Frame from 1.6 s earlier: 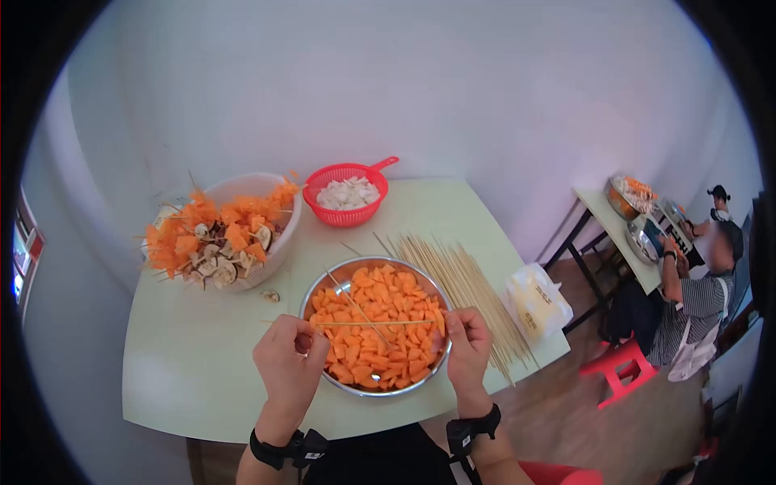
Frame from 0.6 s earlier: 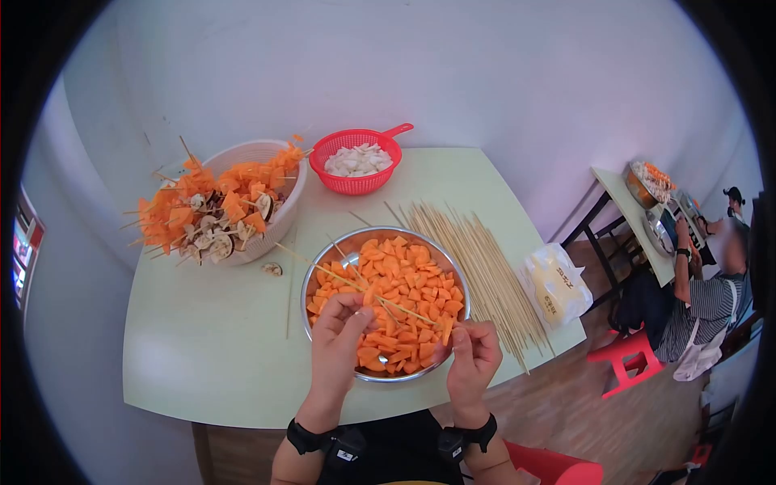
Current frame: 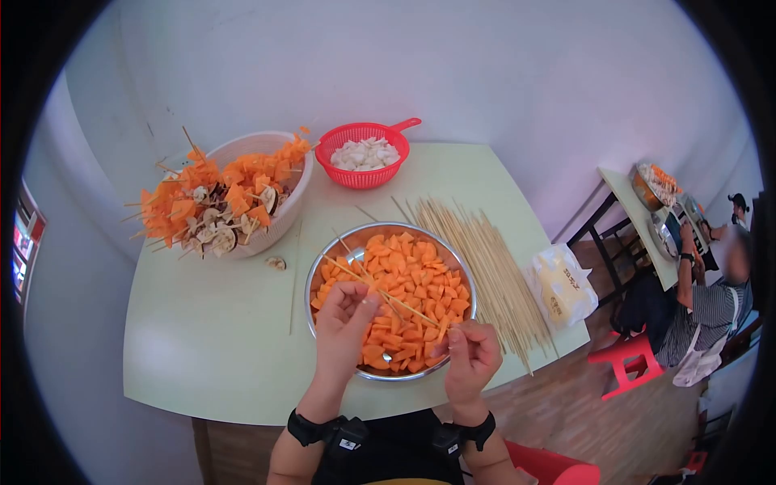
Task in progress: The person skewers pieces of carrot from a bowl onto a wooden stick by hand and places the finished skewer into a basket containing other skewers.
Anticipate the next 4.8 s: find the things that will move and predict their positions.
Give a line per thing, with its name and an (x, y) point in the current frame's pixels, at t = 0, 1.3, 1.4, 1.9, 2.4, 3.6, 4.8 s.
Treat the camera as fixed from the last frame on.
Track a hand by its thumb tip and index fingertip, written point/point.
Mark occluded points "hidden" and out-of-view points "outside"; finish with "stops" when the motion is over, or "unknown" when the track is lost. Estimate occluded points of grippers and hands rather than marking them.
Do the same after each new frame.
wooden skewer with carrot pieces: (394, 301) (357, 279) (352, 279) (350, 293) (333, 308) (426, 256) (390, 263)
carrot piece: (371, 291) (348, 285) (347, 283) (347, 293) (370, 304) (497, 244) (463, 245)
left hand: (366, 293)/(366, 291) (347, 307)/(335, 296) (341, 308)/(332, 293) (338, 305)/(334, 293) (357, 315)/(356, 304) (336, 294)/(327, 278) (316, 285)/(316, 281)
right hand: (453, 333)/(455, 332) (442, 263)/(442, 266) (436, 263)/(435, 269) (436, 272)/(437, 275) (416, 300)/(416, 301) (515, 229)/(511, 239) (487, 232)/(486, 226)

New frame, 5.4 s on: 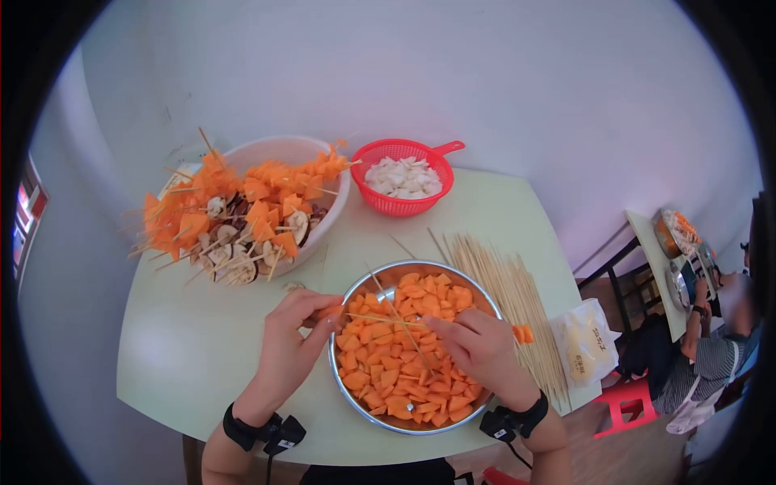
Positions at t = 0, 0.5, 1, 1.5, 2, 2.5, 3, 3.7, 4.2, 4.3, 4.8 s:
wooden skewer with carrot pieces: (436, 325) (438, 330) (454, 324) (444, 331) (452, 331) (440, 346) (441, 346) (408, 373) (433, 317) (420, 313) (395, 338)
carrot piece: (519, 333) (519, 338) (531, 331) (527, 335) (535, 334) (522, 336) (524, 336) (493, 358) hidden hidden hidden
carrot piece: (330, 312) (342, 316) (333, 327) (340, 316) (349, 325) (360, 348) (358, 344) (392, 376) (358, 327) (356, 326) (362, 346)
left hand: (333, 319)/(340, 301) (342, 328)/(343, 310) (325, 321)/(321, 307) (338, 323)/(345, 303) (350, 334)/(356, 309) (357, 360)/(367, 334) (354, 355)/(352, 332) (382, 388)/(378, 375) (357, 342)/(351, 325) (353, 338)/(347, 321) (362, 357)/(356, 341)
right hand: (446, 337)/(431, 320) (447, 340)/(431, 323) (455, 335)/(446, 320) (452, 344)/(442, 328) (458, 344)/(447, 328) (449, 350)/(446, 342) (451, 352)/(445, 344) (419, 375)/(420, 366) (506, 308)/(511, 282) (502, 308)/(493, 301) (484, 310)/(486, 329)

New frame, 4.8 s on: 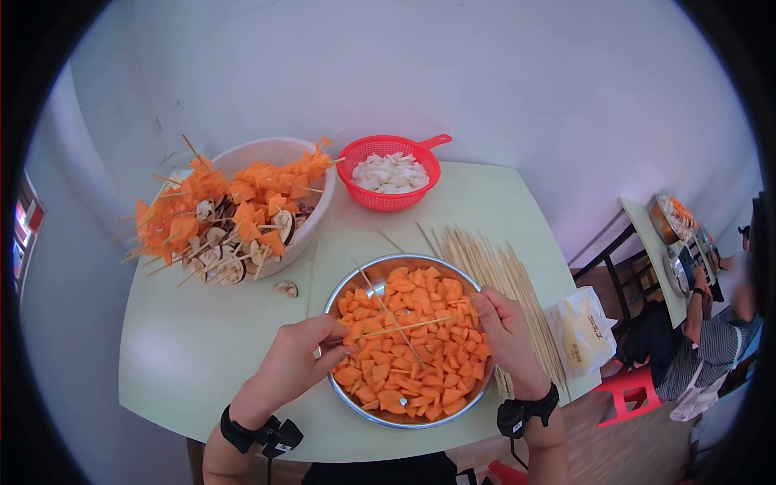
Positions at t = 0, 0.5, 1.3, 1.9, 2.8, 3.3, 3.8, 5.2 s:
wooden skewer with carrot pieces: (382, 331) (348, 363) (351, 351) (458, 319) (461, 332) (459, 311) (463, 323) (403, 351)
carrot piece: hidden hidden hidden (543, 319) (535, 332) (544, 274) (546, 295) (478, 318)
carrot piece: (349, 341) (384, 359) (465, 340) (529, 320) (522, 332) (534, 281) (536, 299) (470, 324)
carrot piece: hidden hidden hidden hidden hidden (352, 341) (356, 349) (378, 361)
left hand: (350, 351)/(343, 335) (381, 374)/(381, 352) (369, 363)/(371, 342) (338, 330)/(334, 315) (335, 339)/(339, 325) (350, 357)/(357, 332) (355, 358)/(359, 336) (367, 375)/(365, 356)
right hand: (471, 301)/(474, 320) (423, 342)/(437, 354) (431, 334)/(435, 348) (476, 308)/(454, 324) (463, 323)/(444, 343) (485, 302)/(461, 305) (482, 304)/(468, 321) (433, 332)/(419, 354)

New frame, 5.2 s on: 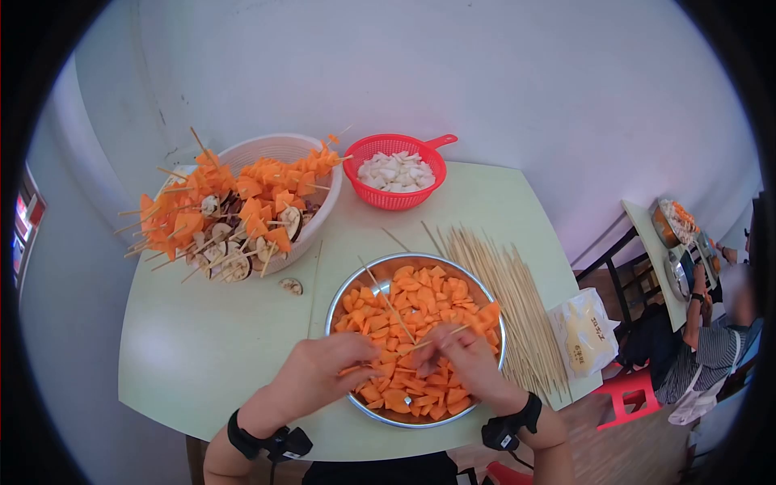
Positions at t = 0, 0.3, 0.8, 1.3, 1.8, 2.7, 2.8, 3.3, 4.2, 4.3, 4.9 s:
wooden skewer with carrot pieces: (410, 350) (382, 316) (361, 344) (340, 356) (372, 315) (460, 321) (460, 320) (459, 345) (463, 354) (460, 355) (454, 365)
carrot piece: (485, 318) (454, 288) hidden hidden hidden (538, 285) (540, 290) (556, 339) (553, 376) (549, 381) (537, 394)
carrot piece: (477, 324) (442, 292) (433, 334) (411, 346) (437, 292) (529, 287) (531, 293) (544, 339) (541, 371) (537, 375) (526, 387)
carrot piece: (386, 360) (353, 327) (375, 342) (388, 350) (425, 297) (520, 290) (521, 294) (532, 340) (527, 369) (524, 371) (515, 383)
left hand: (375, 374)/(373, 355) (350, 341)/(350, 317) (360, 355)/(363, 333) (382, 367)/(378, 342) (347, 333)/(346, 322) (347, 357)/(345, 345) (344, 352)/(343, 345) (336, 321)/(337, 317) (336, 321)/(334, 320) (338, 324)/(335, 323) (345, 329)/(340, 326)
right hand: (440, 332)/(426, 354) (436, 335)/(425, 323) (449, 331)/(447, 332) (429, 345)/(423, 347) (472, 307)/(464, 291) (500, 291)/(484, 307) (501, 293)/(479, 309) (473, 341)/(470, 336) (458, 361)/(455, 346) (462, 365)/(453, 354) (441, 374)/(442, 359)

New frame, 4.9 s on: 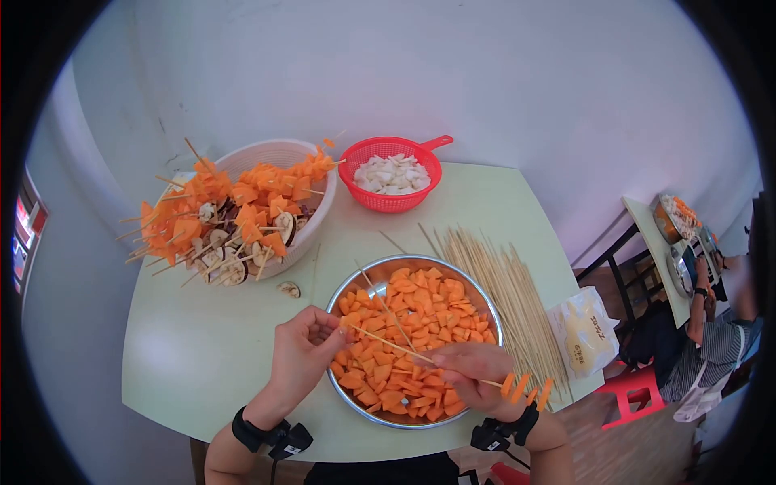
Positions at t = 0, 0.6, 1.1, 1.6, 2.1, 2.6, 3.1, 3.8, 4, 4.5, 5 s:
wooden skewer with carrot pieces: (446, 366) (440, 339) (410, 302) (373, 334) (352, 350) (348, 353) (367, 341) (419, 348) (469, 315) (455, 324) (460, 353)
carrot piece: (531, 395) (523, 316) hidden hidden hidden hidden hidden hidden hidden hidden hidden
carrot piece: (520, 388) (510, 321) hidden hidden hidden hidden hidden hidden hidden hidden hidden
carrot piece: (508, 384) (502, 324) (458, 292) (422, 321) (405, 340) (399, 344) (420, 328) (516, 297) (543, 286) (523, 306) (530, 365)
carrot piece: (347, 325) (381, 350) (342, 316) (361, 335) (375, 343) (380, 344) (410, 331) (506, 300) (533, 290) (512, 310) (514, 367)
left hand: (340, 331)/(336, 329) (362, 361)/(369, 348) (332, 327)/(333, 319) (351, 347)/(351, 336) (364, 356)/(361, 348) (367, 360)/(364, 352) (358, 350)/(356, 345) (365, 352)/(369, 342) (340, 350)/(341, 335) (339, 354)/(336, 342) (343, 334)/(337, 329)
right hand: (434, 375)/(433, 361) (452, 338)/(435, 331) (505, 277)/(494, 272) (470, 294)/(473, 306) (436, 326)/(441, 334) (431, 333)/(436, 340) (454, 316)/(453, 319) (429, 342)/(414, 344) (502, 294)/(481, 308) (478, 310)/(458, 320) (467, 359)/(450, 351)

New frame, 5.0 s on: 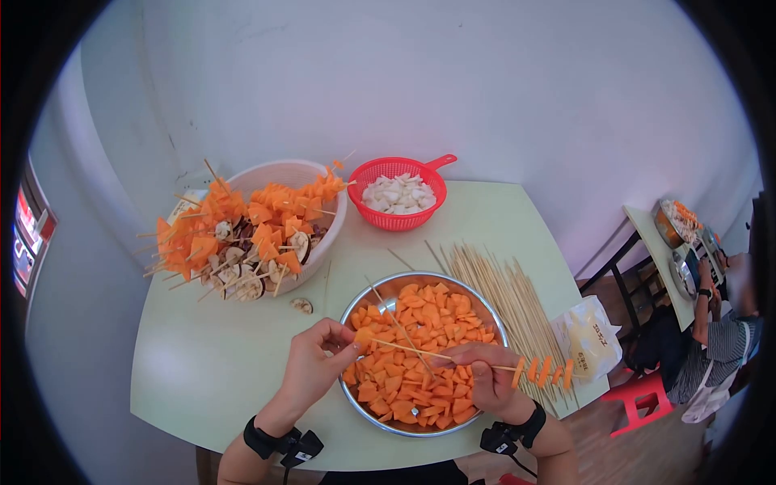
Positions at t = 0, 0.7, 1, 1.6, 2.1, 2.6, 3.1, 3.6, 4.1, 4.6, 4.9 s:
wooden skewer with carrot pieces: (467, 361) (465, 374) (458, 377) (450, 369) (425, 337) (428, 324) (381, 355) (368, 361) (385, 328) (458, 331) (459, 340)
carrot piece: (532, 370) (527, 387) (518, 396) (507, 382) hidden hidden hidden hidden hidden hidden hidden
carrot piece: (518, 372) (511, 389) (501, 396) (494, 378) hidden hidden hidden hidden hidden hidden hidden
carrot piece: (363, 339) (364, 340) (363, 341) (392, 355) (385, 354) (369, 341) (386, 358) (389, 357) (409, 317) (488, 328) (481, 341)
left hand: (356, 347)/(349, 342) (356, 348)/(348, 344) (359, 348)/(352, 345) (381, 368)/(374, 356) (373, 371)/(375, 359) (356, 354)/(359, 347) (375, 373)/(373, 363) (380, 373)/(378, 364) (362, 350)/(359, 343) (362, 358)/(358, 343) (368, 356)/(362, 347)
right hand: (474, 366)/(457, 359) (464, 378)/(450, 369) (454, 384)/(444, 372) (437, 380)/(430, 365) (450, 335)/(436, 321) (517, 291)/(501, 293) (464, 329)/(451, 331) (457, 336)/(443, 334) (465, 318)/(451, 306) (471, 330)/(471, 334) (458, 343)/(464, 345)

